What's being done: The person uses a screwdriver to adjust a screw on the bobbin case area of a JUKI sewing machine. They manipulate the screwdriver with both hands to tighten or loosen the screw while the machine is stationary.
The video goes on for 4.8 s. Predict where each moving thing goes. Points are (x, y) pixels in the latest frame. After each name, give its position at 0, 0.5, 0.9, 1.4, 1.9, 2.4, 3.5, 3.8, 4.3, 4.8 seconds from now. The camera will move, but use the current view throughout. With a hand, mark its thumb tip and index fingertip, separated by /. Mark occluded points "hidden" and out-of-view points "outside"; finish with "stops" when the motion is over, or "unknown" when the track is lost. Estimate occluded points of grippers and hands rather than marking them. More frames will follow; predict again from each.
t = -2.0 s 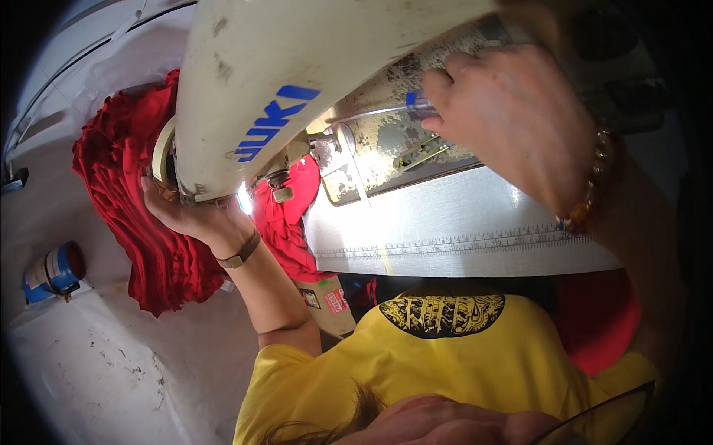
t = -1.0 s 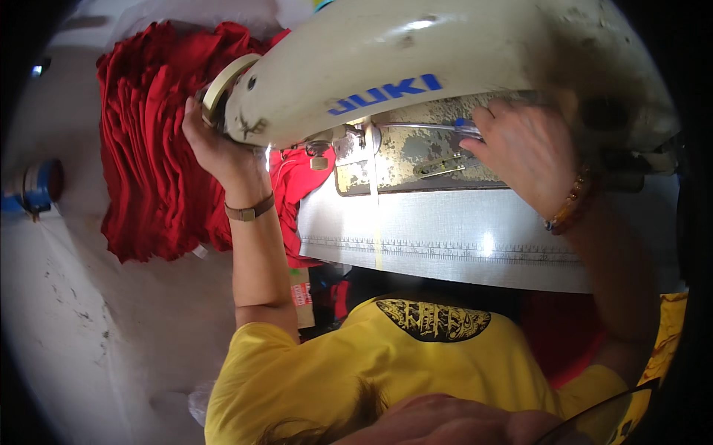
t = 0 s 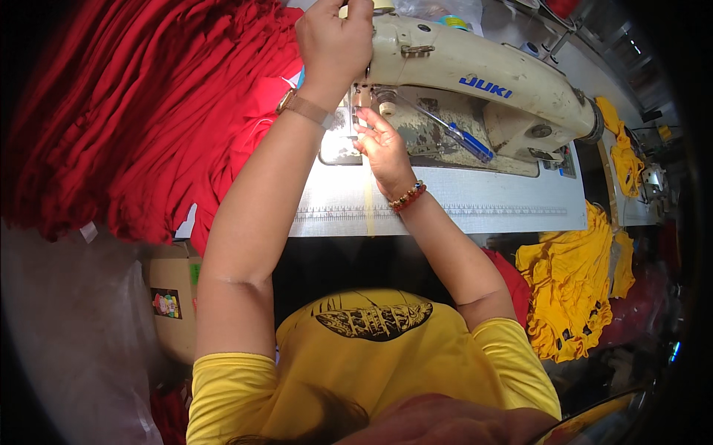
blue-handled screwdriver: (449, 128) (449, 128) (449, 128) (449, 128) (449, 128) (449, 128) (449, 128) (449, 128) (449, 128) (425, 120)
left hand: outside/(361, 13) outside/(365, 11) outside/(366, 12) outside/(363, 12) outside/(363, 13) outside/(361, 14) outside/(362, 14) outside/(362, 13) outside/(364, 12) (291, 51)/(280, 28)
right hand: (358, 136)/(357, 112) (365, 131)/(361, 112) (378, 122)/(371, 113) (410, 104)/(412, 100) (402, 118)/(401, 114) (400, 119)/(400, 115) (401, 120)/(401, 117) (399, 114)/(402, 113) (386, 126)/(394, 127) (426, 136)/(425, 131)

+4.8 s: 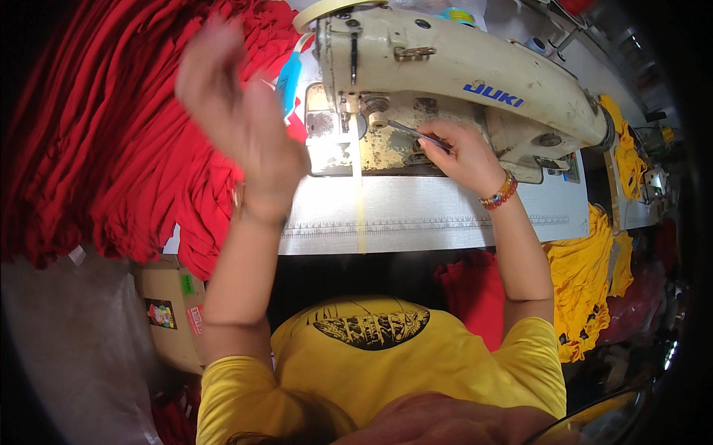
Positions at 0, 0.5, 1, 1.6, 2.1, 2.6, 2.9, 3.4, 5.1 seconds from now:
blue-handled screwdriver: (426, 137) (428, 149) (461, 142) (451, 130) (448, 128) (449, 130) (449, 130) (449, 129) (490, 126)
left hand: (264, 66)/(250, 36) (387, 119)/(387, 117) (364, 110)/(369, 109) (365, 113)/(364, 108) (363, 114)/(363, 105) (365, 116)/(365, 108) (365, 113)/(364, 109) (364, 114)/(365, 110) (357, 118)/(362, 112)
right hand: (424, 144)/(424, 137) (430, 134)/(430, 124) (486, 138)/(476, 135) (484, 126)/(475, 126) (479, 126)/(471, 124) (479, 128)/(474, 125) (479, 128)/(474, 125) (479, 129)/(475, 125) (477, 144)/(472, 136)

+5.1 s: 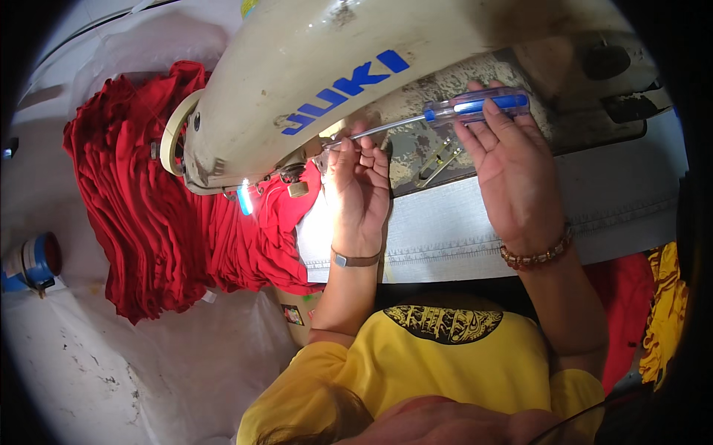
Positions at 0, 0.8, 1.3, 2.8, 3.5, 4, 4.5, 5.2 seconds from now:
blue-handled screwdriver: (429, 115) (433, 114) (435, 115) (459, 93) (461, 86) (466, 88) (460, 89) (459, 85)
left hand: (342, 145)/(347, 132) (345, 143)/(349, 134) (344, 144)/(348, 134) (366, 124)/(371, 127) (371, 119)/(372, 112) (369, 123)/(373, 115) (370, 126)/(369, 125) (373, 124)/(374, 125)
right hand: (497, 107)/(493, 91) (501, 102)/(498, 87) (500, 101)/(495, 90) (506, 69)/(508, 76) (507, 69)/(508, 63) (505, 70)/(513, 67) (502, 71)/(508, 69) (500, 72)/(506, 57)

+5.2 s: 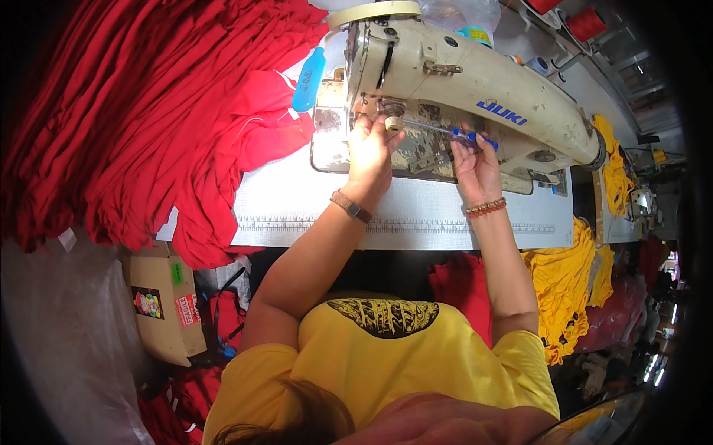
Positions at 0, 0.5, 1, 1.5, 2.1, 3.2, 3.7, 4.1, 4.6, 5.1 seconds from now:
blue-handled screwdriver: (450, 131) (449, 132) (450, 135) (478, 138) (469, 144) stops
metal thread snips: (427, 162) (427, 162) (427, 162) hidden hidden hidden hidden hidden hidden (410, 165)
left hand: (386, 119)/(379, 120) (384, 123)/(377, 116) (385, 130)/(383, 117) (400, 126)/(400, 124) (304, 225)/(304, 210) (311, 226)/(312, 208) (283, 213)/(278, 190) (294, 149)/(304, 133) (354, 130)/(354, 128) (347, 138)/(350, 140)
right hand: (479, 138)/(482, 133) (477, 134)/(473, 130) (477, 134)/(470, 134) (502, 149)/(497, 148) (480, 168)/(497, 162) (365, 115)/(368, 118) (371, 121)/(374, 117) (352, 120)/(359, 119) (358, 158)/(354, 157) (378, 194)/(379, 176)

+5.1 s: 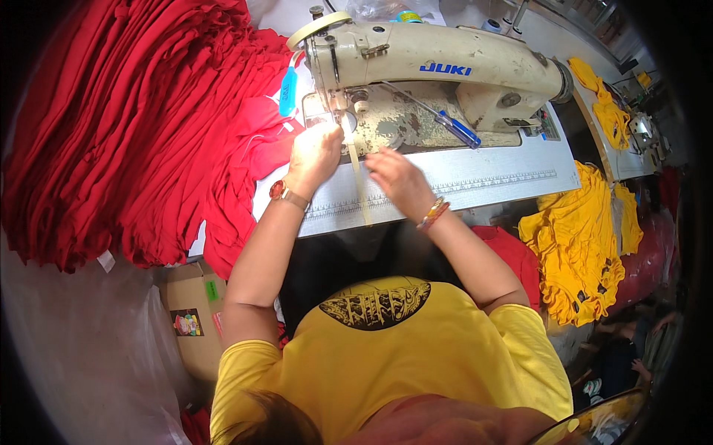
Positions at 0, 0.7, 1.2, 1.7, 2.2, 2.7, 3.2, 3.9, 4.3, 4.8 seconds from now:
blue-handled screwdriver: (440, 116) (440, 116) (440, 116) (440, 116) (440, 116) (442, 119) (420, 119) stops
metal thread snips: (393, 146) (362, 165) (304, 171) (351, 185) (321, 188) (282, 173) stops
left hand: (335, 137)/(338, 138) (358, 187)/(358, 173) (301, 192)/(309, 178) (363, 188)/(359, 179) (335, 187)/(331, 180) (398, 155)/(390, 138) (362, 113)/(365, 116) (363, 110)/(362, 105) stops
right hand: (373, 177)/(369, 162) (378, 165)/(378, 161) (377, 194)/(370, 169) (380, 196)/(369, 167) (377, 196)/(370, 168) (458, 141)/(460, 123) (461, 122)/(456, 116) (457, 108)/(453, 105) (456, 114)/(456, 105) (455, 115)/(459, 107)

